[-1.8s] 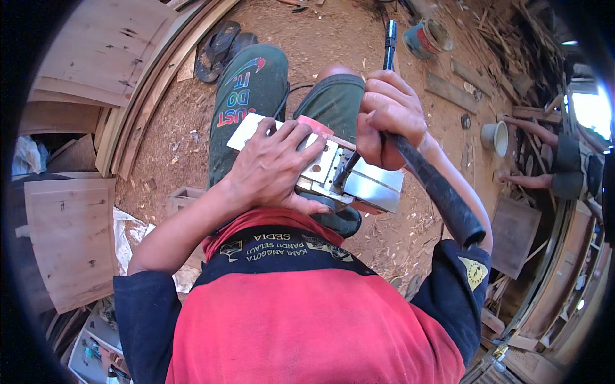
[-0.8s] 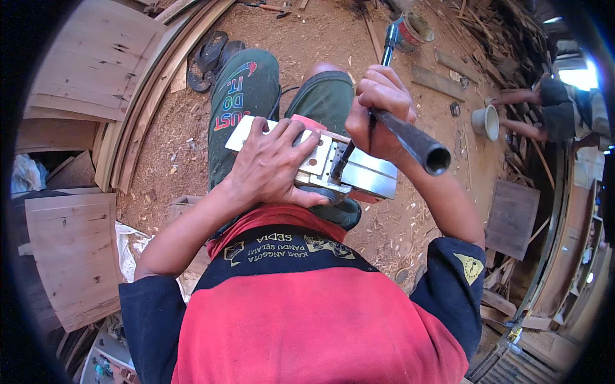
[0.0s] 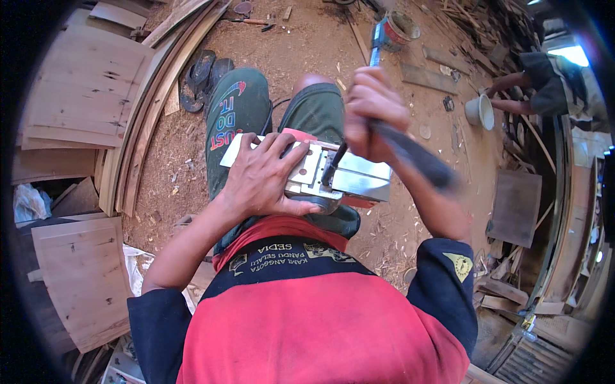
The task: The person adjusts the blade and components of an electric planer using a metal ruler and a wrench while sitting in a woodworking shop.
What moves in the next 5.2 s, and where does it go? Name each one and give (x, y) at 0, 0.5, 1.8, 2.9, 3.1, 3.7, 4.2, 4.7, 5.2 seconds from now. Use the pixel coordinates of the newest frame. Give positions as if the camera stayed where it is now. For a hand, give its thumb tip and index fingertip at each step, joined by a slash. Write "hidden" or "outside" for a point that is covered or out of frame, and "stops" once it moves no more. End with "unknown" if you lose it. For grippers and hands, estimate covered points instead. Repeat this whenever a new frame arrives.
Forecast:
black three-way socket wrench: (371, 120) (425, 126) (363, 178) stops
thin metal planer blade: hidden hidden hidden hidden hidden hidden hidden (186, 118) (214, 84)
left hand: (315, 212)/(306, 142) (318, 229)/(311, 184) (325, 223)/(312, 208) (306, 201)/(282, 188) (161, 188)/(154, 178) (190, 261)/(191, 236) (207, 268)/(191, 245) (190, 137)/(171, 119) (236, 99)/(220, 74)
right hand: (348, 105)/(355, 112) (430, 123)/(433, 125) (361, 199)/(354, 200) (363, 201)/(357, 204) (367, 195)/(362, 199) (362, 194)/(357, 197) (360, 194)/(355, 198) (352, 192)/(346, 195) (348, 190)/(343, 192)

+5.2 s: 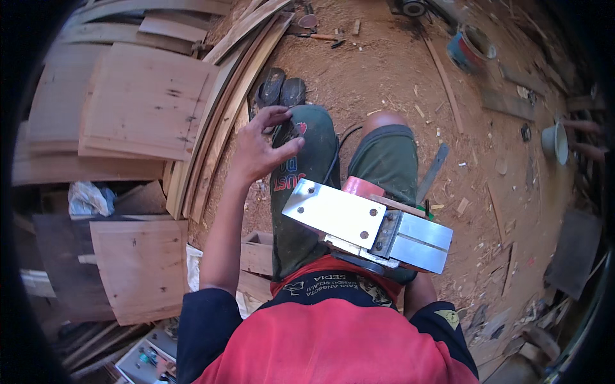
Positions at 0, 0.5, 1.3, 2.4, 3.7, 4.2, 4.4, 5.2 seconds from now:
thin metal planer blade: (277, 125) (266, 112) (271, 135) (239, 127) (450, 206) stops
left hand: (301, 143)/(284, 112) (276, 119)/(265, 103) (271, 137)/(269, 128) (244, 127)/(245, 115) (430, 236)/(447, 191) (428, 232)/(442, 192) (428, 231)/(441, 189) (428, 237)/(442, 193)
right hand: (417, 221)/(412, 223) (413, 217)/(408, 218) (411, 216)/(406, 217) (496, 177)/(496, 172) (436, 213)/(442, 183) (443, 204)/(441, 182) (452, 196)/(445, 179) (438, 214)/(446, 177)

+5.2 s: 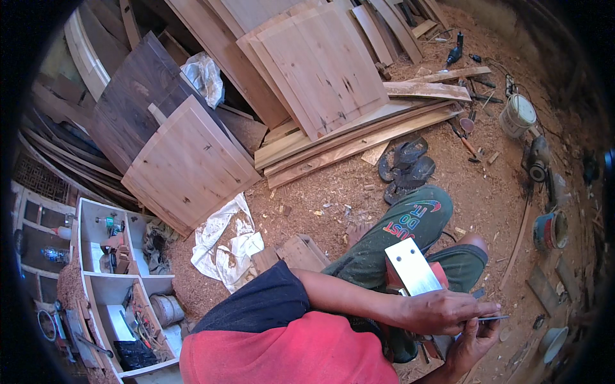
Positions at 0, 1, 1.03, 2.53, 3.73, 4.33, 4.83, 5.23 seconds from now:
electric planer: (422, 285) (422, 285) (422, 285) (417, 301) (416, 295) (415, 296) (419, 301) (419, 301)
thin metal planer blade: (488, 319) (484, 318) (484, 318) (457, 308) (436, 314) (433, 315) stops
left hand: (463, 331)/(498, 304) (462, 328)/(498, 303) (461, 328)/(498, 303) (392, 335)/(411, 327) (399, 336)/(417, 323) (397, 336)/(417, 322) (399, 336)/(420, 323) (397, 336)/(421, 325)
right hand: (472, 323)/(488, 305) (496, 321)/(486, 308) (497, 321)/(486, 309) (464, 316)/(466, 304) (433, 331)/(431, 319) (428, 338)/(428, 321) (455, 310)/(457, 302) (450, 312)/(452, 307)

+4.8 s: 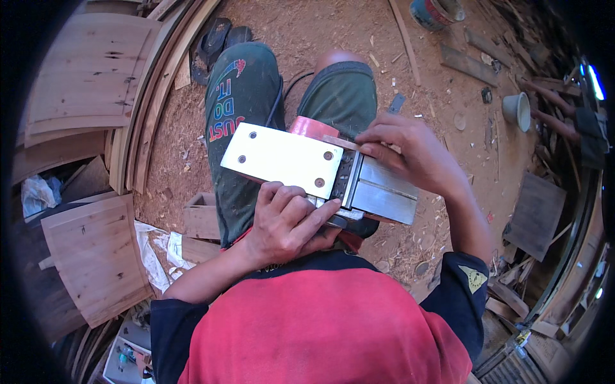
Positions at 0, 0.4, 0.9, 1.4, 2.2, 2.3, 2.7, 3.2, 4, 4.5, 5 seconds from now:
right hand: (368, 152)/(364, 140) (365, 157)/(363, 149) (359, 166)/(356, 154) stops

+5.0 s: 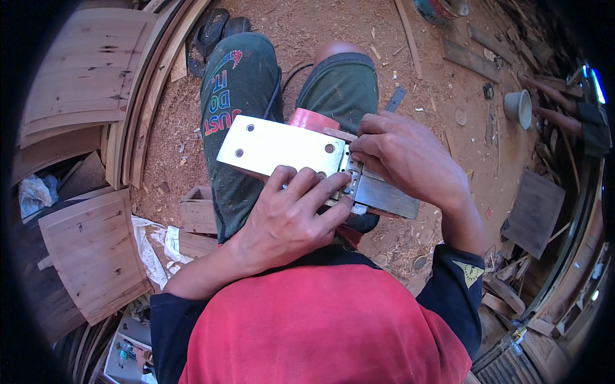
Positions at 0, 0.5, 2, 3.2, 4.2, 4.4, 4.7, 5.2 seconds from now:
thin metal planer blade: (351, 172) (351, 172) (350, 171) (344, 174) (341, 177) stops
right hand: (362, 159)/(360, 148) (361, 159)/(363, 148) (362, 154)/(365, 145) (362, 201)/(355, 184) (354, 196)/(356, 184) (354, 191)/(356, 179) (354, 198)/(356, 185) (353, 198)/(355, 187)

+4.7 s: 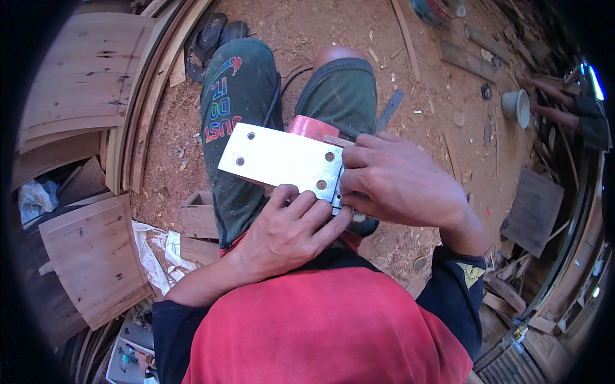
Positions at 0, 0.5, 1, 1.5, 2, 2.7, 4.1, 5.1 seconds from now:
electric planer: (317, 169) (318, 169) (318, 168) (318, 177) (333, 178) (328, 175) (325, 175) (320, 172)
metal try square with green handle: (387, 113) (387, 113) (387, 113) (387, 113) (387, 113) (380, 127) (442, 115) (355, 146)
left hand: (327, 230)/(343, 210) (326, 230)/(341, 210) (323, 228)/(329, 215) (313, 226)/(328, 210) (310, 228)/(328, 225) (328, 231)/(320, 222) (336, 232)/(322, 221) (330, 225)/(343, 220)
right hand: (354, 203)/(356, 191) (353, 204)/(355, 192) (346, 200)/(351, 192) (351, 182)/(349, 165) (363, 152)/(362, 162) (364, 152)/(388, 162) (524, 167)/(512, 152) (477, 137)/(465, 118)

